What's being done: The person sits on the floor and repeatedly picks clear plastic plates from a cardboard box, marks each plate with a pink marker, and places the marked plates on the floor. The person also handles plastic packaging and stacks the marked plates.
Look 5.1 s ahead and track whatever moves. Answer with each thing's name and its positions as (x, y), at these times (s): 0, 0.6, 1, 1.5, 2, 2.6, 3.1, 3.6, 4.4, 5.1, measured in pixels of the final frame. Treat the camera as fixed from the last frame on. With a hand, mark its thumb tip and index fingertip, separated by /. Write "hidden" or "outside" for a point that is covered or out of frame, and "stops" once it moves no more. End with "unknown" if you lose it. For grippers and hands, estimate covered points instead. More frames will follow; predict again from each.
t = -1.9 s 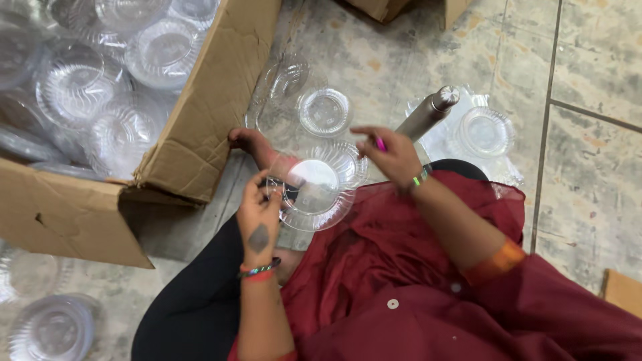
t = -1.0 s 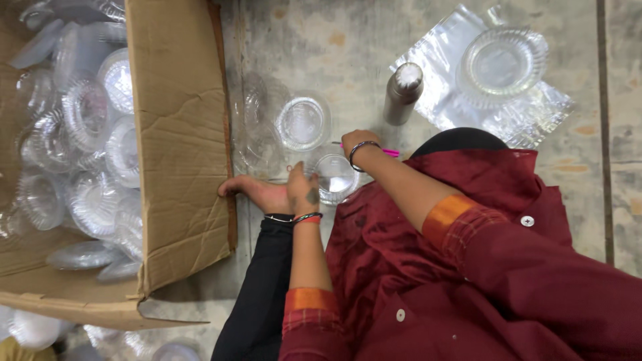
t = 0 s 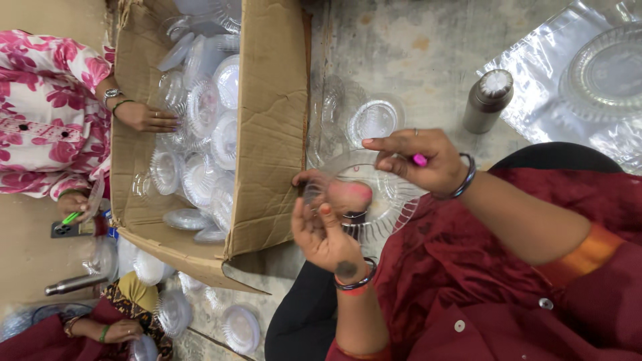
pink craft knife: (419, 159) (404, 206) (425, 160) (410, 220) (403, 242) (399, 201) (441, 150) (408, 139) (408, 218) (422, 144)
clear plastic plate: (365, 196) (325, 186) (338, 209) (363, 276) (363, 293) (328, 232) (332, 148) (332, 148) (332, 148) hidden
clear plastic plate: hidden (412, 186) (412, 186) (412, 186) (412, 186) (412, 186) (412, 186) (389, 197) (336, 208) (335, 174)
left hand: (323, 208)/(296, 202) (327, 218)/(292, 216) (304, 222)/(271, 212) (321, 261)/(296, 239) (321, 272)/(303, 243) (301, 229)/(279, 209) (347, 167)/(301, 174) (353, 196)/(351, 192) (320, 232)/(290, 220) (321, 207)/(300, 195)
right hand: (382, 170)/(368, 145) (374, 199)/(389, 146) (432, 174)/(386, 123) (432, 256)/(406, 225) (457, 318)/(396, 243) (395, 240)/(402, 200) (395, 166)/(411, 144) (396, 154)/(396, 126) (377, 214)/(401, 156) (395, 139)/(396, 113)

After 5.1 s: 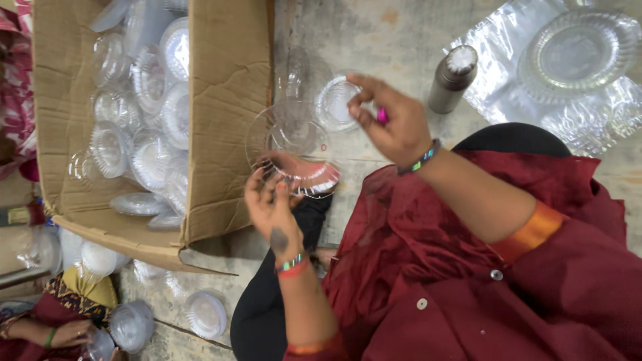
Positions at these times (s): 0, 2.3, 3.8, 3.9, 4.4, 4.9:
pink craft knife: (381, 115) hidden (406, 187) (412, 182) (384, 145) (363, 187)
clear plastic plate: (294, 148) (296, 127) (296, 127) (296, 127) (296, 127) (295, 97)
large cardboard box of plates: (155, 120) (155, 120) (155, 120) (155, 120) (146, 162) (137, 187)
left hand: (283, 185)/(261, 172) (291, 190)/(279, 198) (389, 191)/(375, 181) (354, 150)/(346, 144) (244, 142)/(243, 130) (237, 131)/(223, 112)
right hand: (355, 110)/(355, 83) outside (361, 97)/(349, 103) (368, 110)/(369, 115) (368, 141)/(365, 137) (332, 124)/(342, 106)

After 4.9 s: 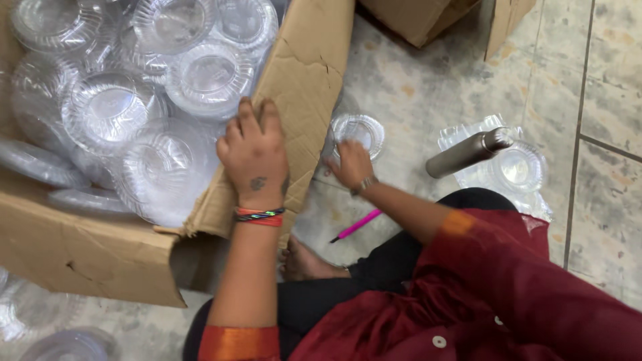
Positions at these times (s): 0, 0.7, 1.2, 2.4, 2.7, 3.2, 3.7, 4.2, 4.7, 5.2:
clear plastic plate: (312, 119) (326, 82) (331, 124) hidden hidden hidden hidden hidden hidden hidden
stack of clear plastic plates: (357, 136) (357, 136) (357, 136) (353, 158) (370, 139) (385, 147) stops
clear plastic plate: hidden hidden hidden hidden hidden hidden (179, 31) (178, 13) outside (359, 152)
large cardboard box of plates: (150, 130) (148, 127) (154, 134) (149, 116) (152, 101) (123, 103) (174, 93) stops
left hand: (265, 123)/(262, 98) (269, 126)/(271, 93) (265, 129)/(271, 96) (266, 127)/(266, 101) (268, 127)/(264, 103) (269, 114)/(268, 81) (303, 117)/(255, 61) (186, 40)/(174, 56) (135, 24)/(130, 29) (296, 89)/(306, 70)
right hand: (323, 159)/(336, 146) (329, 80)/(342, 70) (338, 117)/(345, 98) (364, 159)/(353, 142) (375, 135)/(389, 121) (341, 174)/(345, 173) (345, 259)/(345, 250) (350, 271)/(349, 261) (338, 288)/(339, 279) (372, 161)/(371, 148)

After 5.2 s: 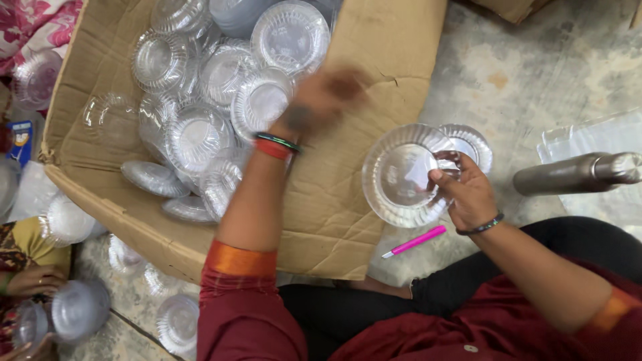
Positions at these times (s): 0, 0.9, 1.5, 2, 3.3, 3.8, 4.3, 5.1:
pink craft knife: (415, 242) (415, 242) (415, 242) (415, 242) (415, 242) (415, 242) (415, 247) (430, 265)
clear plastic plate: (411, 175) (397, 183) (393, 187) (393, 187) (417, 166) (420, 201) hidden hidden
stack of clear plastic plates: (269, 105) (269, 105) (269, 105) (269, 105) (330, 145) (402, 199) (393, 223) (391, 214)
left hand: (346, 104)/(358, 81) (271, 81)/(253, 89) (280, 79)/(273, 90) (182, 53)/(158, 45) (292, 148)/(259, 122) (371, 198)/(343, 175) (386, 215)/(377, 192) (397, 220)/(379, 174)
right hand: (438, 174)/(440, 157) (417, 186)/(415, 177) (412, 187)/(412, 185) (410, 188)/(410, 182) (443, 162)/(427, 161) (454, 208)/(427, 168) (425, 246)/(435, 238) (451, 273)/(443, 259)

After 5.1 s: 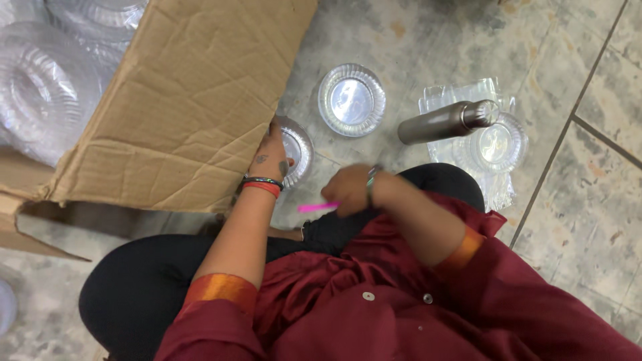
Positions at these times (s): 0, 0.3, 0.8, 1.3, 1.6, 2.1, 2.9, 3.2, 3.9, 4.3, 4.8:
pink craft knife: (321, 207) (326, 131) (292, 107) (322, 94) (324, 91) (329, 101) (353, 113) (364, 123) (342, 148) (331, 175) (335, 183)
stack of clear plastic plates: (287, 153) (311, 174) stops
clear plastic plate: hidden hidden hidden hidden hidden hidden (289, 113) (305, 132) (288, 174) (282, 202) (286, 211)
left hand: (292, 164)/(276, 113) (311, 181)/(304, 137) (297, 169)/(299, 135) (304, 161)/(302, 133) (303, 142)/(302, 133) (300, 135)/(301, 131) (247, 87)/(242, 65) (274, 101)/(259, 88) (259, 133)/(259, 105) (267, 160)/(285, 139) (272, 167)/(292, 146)
right hand: (339, 213)/(333, 201) (347, 149)/(338, 142) (304, 126)/(292, 123) (319, 97)/(310, 99) (323, 86)/(308, 85) (320, 97)/(320, 85) (347, 104)/(346, 90) (348, 115)/(342, 101) (348, 147)/(333, 159) (355, 243)/(327, 182) (356, 248)/(328, 184)

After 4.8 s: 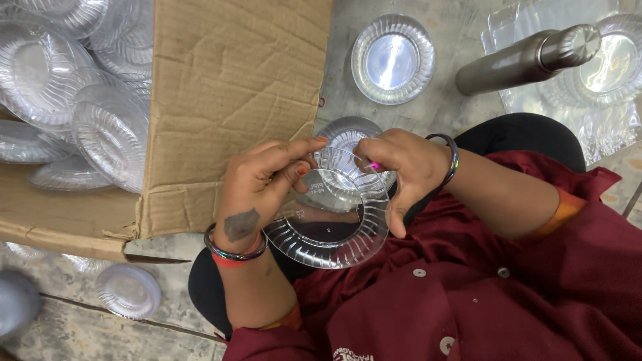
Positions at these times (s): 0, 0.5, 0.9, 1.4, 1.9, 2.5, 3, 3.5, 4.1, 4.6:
pink craft knife: (375, 166) (373, 164) (373, 159) (372, 157) (373, 153) (373, 167) (400, 114) (381, 134) (383, 149) (383, 152)
clear plastic plate: (325, 209) (323, 202) (318, 190) (316, 187) (312, 179) (278, 123) (301, 105) (322, 171) (325, 180) (313, 168)
left hand: (305, 165)/(320, 140) (300, 160)/(313, 137) (287, 149)/(289, 125) (289, 148)/(291, 126) (278, 140)/(276, 116) (231, 114)/(208, 90) (258, 116)/(229, 97) (289, 147)/(276, 105) (294, 153)/(288, 115) (280, 143)/(266, 105)
right hand: (408, 233)/(370, 167) (394, 227)/(370, 159) (393, 222)/(364, 152) (386, 227)/(363, 147) (376, 209)/(369, 143) (354, 187)/(363, 161) (370, 120)/(368, 84) (400, 203)/(368, 133) (395, 220)/(376, 140) (385, 200)/(378, 142)

